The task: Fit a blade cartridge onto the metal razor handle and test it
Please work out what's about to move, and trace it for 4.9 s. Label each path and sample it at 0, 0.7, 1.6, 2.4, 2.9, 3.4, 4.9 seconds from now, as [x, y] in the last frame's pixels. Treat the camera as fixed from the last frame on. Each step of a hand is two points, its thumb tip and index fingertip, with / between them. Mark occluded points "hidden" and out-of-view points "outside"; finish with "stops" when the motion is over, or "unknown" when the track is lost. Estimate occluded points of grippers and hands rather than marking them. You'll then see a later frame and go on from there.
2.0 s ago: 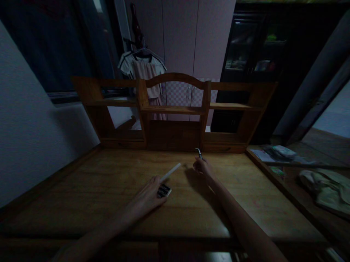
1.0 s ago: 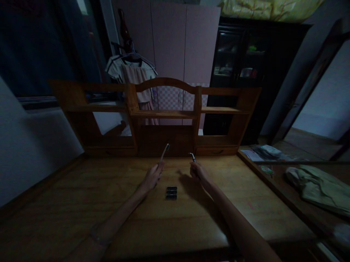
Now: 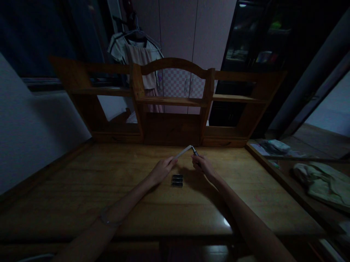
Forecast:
right hand: [192, 156]/[197, 163] [192, 156]/[197, 164] [193, 156]/[197, 164] [193, 156]/[198, 164] [193, 156]/[198, 164] [193, 156]/[199, 164] [192, 158]/[191, 158]

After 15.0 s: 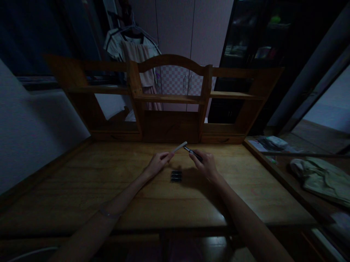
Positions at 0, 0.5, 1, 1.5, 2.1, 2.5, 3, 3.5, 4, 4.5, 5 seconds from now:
right hand: [192, 155]/[191, 153] [191, 155]/[192, 157] [195, 156]/[196, 162] [194, 158]/[196, 165] [194, 159]/[196, 165] [195, 158]/[195, 163] [194, 157]/[196, 164] [196, 154]/[199, 161] [194, 157]/[198, 163] stops

